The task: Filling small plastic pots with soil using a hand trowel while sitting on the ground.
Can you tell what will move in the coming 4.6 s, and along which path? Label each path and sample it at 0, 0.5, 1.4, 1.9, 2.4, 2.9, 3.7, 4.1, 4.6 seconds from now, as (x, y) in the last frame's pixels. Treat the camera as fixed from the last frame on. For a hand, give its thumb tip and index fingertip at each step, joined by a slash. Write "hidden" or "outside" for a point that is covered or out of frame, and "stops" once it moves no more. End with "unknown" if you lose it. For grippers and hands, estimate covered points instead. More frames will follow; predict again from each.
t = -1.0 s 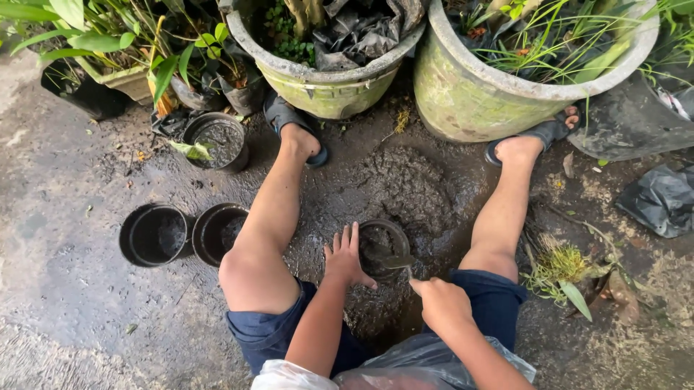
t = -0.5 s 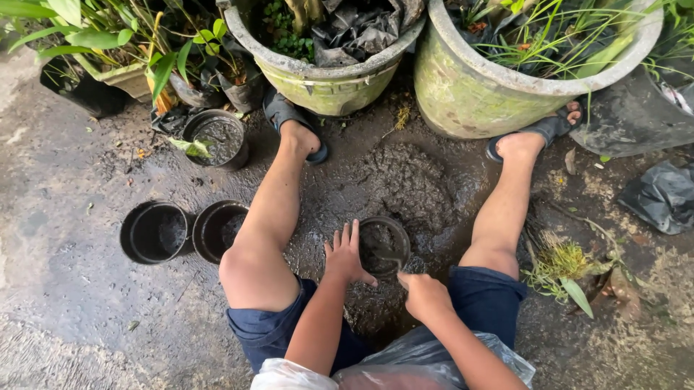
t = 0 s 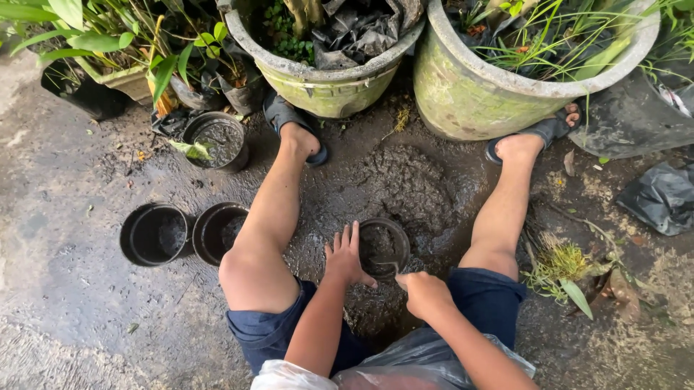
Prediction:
small metal hand trowel: (395, 268) (392, 251) (395, 257) (393, 253) (396, 268) (394, 264) (402, 257) (403, 248) (407, 275)
right hand: (416, 293)/(398, 278) (416, 277)/(401, 265) (419, 282)/(404, 270) (413, 284)/(397, 268) (417, 297)/(400, 279) (415, 298)/(398, 275) (419, 285)/(404, 267) (422, 280)/(407, 257) (438, 298)/(419, 289)

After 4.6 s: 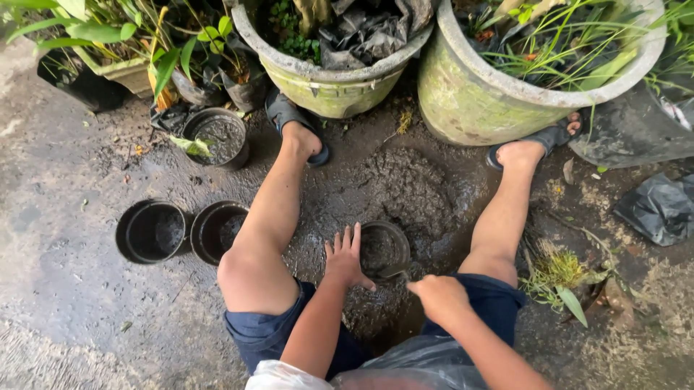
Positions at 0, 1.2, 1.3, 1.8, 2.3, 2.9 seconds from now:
small metal hand trowel: (402, 274) (403, 261) (403, 257) (410, 251) (409, 252) (402, 235)
right hand: (433, 298)/(414, 288) (423, 290)/(410, 284) (423, 286)/(410, 272) (412, 281)/(407, 262) (437, 274)/(416, 263) (424, 256)/(424, 261)

